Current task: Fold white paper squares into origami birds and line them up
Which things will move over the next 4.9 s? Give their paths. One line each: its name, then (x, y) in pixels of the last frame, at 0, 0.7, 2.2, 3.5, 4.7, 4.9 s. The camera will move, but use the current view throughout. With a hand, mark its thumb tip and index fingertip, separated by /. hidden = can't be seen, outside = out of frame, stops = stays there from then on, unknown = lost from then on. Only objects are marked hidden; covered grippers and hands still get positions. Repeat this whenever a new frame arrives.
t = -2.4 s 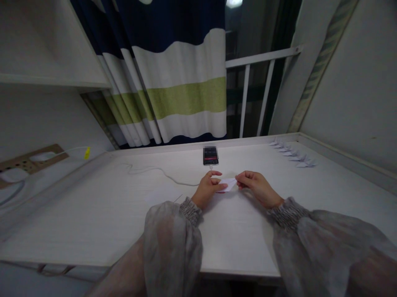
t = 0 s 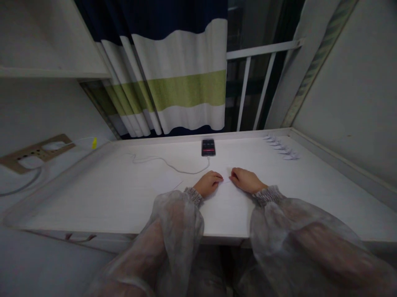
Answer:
left hand: (218, 183)/(227, 184) (218, 183)/(223, 185) (221, 181)/(221, 181) (220, 181)/(220, 181) (221, 182)/(216, 175) (221, 182)/(216, 175)
right hand: (231, 177)/(231, 177) (224, 182)/(224, 183) (227, 178)/(227, 181) (227, 178)/(226, 180) (229, 178)/(228, 179) (222, 179)/(226, 178)

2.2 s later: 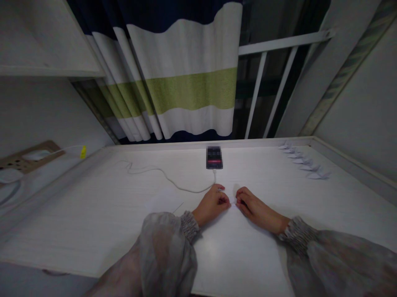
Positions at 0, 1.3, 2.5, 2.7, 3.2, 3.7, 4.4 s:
left hand: (230, 206)/(230, 206) (229, 205)/(229, 204) (229, 206)/(224, 198) stops

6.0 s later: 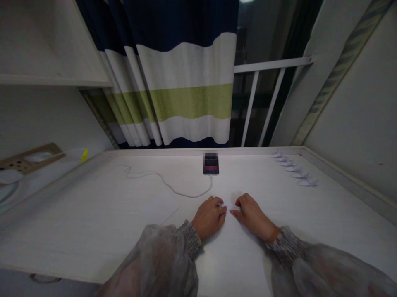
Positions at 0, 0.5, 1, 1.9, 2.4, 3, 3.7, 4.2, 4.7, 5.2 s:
white folded origami paper: (228, 205) (229, 205) (225, 204) (224, 203) (223, 209) stops
left hand: (226, 213)/(229, 213) (226, 211)/(227, 207) (230, 212)/(231, 197) (225, 207)/(224, 203) (214, 215)/(224, 217) (223, 210)/(225, 206) stops
right hand: (233, 210)/(235, 206) (234, 206)/(234, 199) (231, 208)/(229, 206) (234, 206)/(229, 206) (229, 214)/(225, 215) (227, 213)/(224, 216) (226, 208)/(226, 212) (227, 208)/(226, 212) stops

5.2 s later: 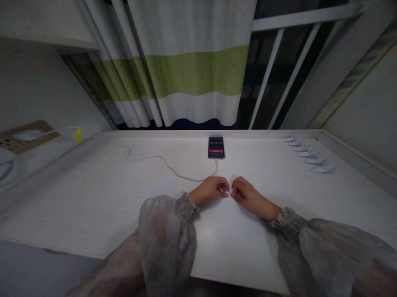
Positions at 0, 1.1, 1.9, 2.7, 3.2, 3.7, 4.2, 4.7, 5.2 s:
left hand: (228, 196)/(229, 192) (232, 199)/(229, 192) (225, 198)/(229, 192) (230, 195)/(228, 190) (225, 188)/(229, 188) (226, 189)/(227, 190) (227, 189)/(227, 189) (218, 193)/(229, 194) (220, 195)/(230, 197)
right hand: (234, 193)/(236, 195) (231, 194)/(234, 194) (239, 196)/(237, 195) (236, 195)/(230, 194) (231, 199)/(232, 203) (226, 209)/(222, 204) (233, 195)/(228, 194) (232, 201)/(228, 191) (230, 199)/(230, 197)

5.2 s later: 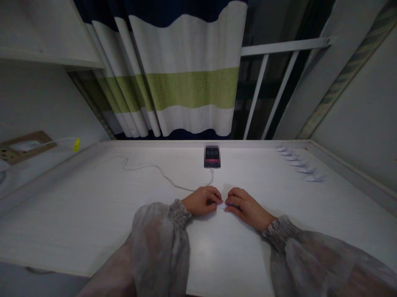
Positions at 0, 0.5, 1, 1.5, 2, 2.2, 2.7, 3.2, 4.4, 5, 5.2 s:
left hand: (215, 205)/(225, 207) (217, 206)/(224, 208) (220, 205)/(223, 207) (219, 205)/(222, 208) (219, 205)/(221, 209) (219, 206)/(220, 209) (220, 206)/(222, 208) (221, 207)/(222, 207) (225, 206)/(222, 203) (218, 209)/(223, 205) (216, 208)/(222, 205)
right hand: (225, 209)/(225, 207) (225, 208)/(224, 209) (225, 205)/(224, 208) (226, 202)/(224, 205) (225, 202)/(224, 204) (227, 201)/(226, 204) (227, 202)/(228, 205) (227, 202)/(227, 204) (226, 202)/(227, 204) (231, 203)/(229, 204) (230, 203)/(228, 203)

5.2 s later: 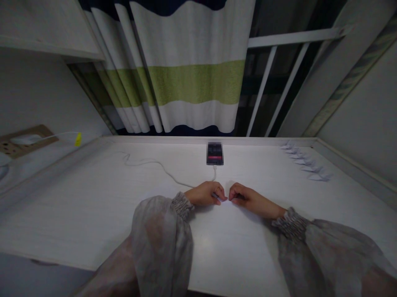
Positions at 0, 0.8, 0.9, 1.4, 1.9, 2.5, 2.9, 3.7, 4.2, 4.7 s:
white folded origami paper: (225, 200) (223, 200) (224, 200) (226, 200) (230, 198) (230, 198) (228, 182) (224, 197) (223, 202) (224, 202)
left hand: (219, 205)/(225, 202) (224, 204)/(226, 202) (224, 204)/(225, 202) (223, 204)/(225, 203) (229, 201)/(226, 195) (229, 202)/(228, 197) (230, 187)/(223, 183) (231, 202)/(230, 197) (224, 199)/(228, 200) (224, 201)/(226, 201)
right hand: (233, 200)/(231, 201) (227, 201)/(228, 199) (228, 202)/(228, 199) (234, 202)/(230, 199) (234, 203)/(230, 197) (235, 201)/(232, 196) (234, 190)/(237, 180) (232, 198)/(229, 202) (229, 205)/(225, 207) (229, 201)/(226, 205)

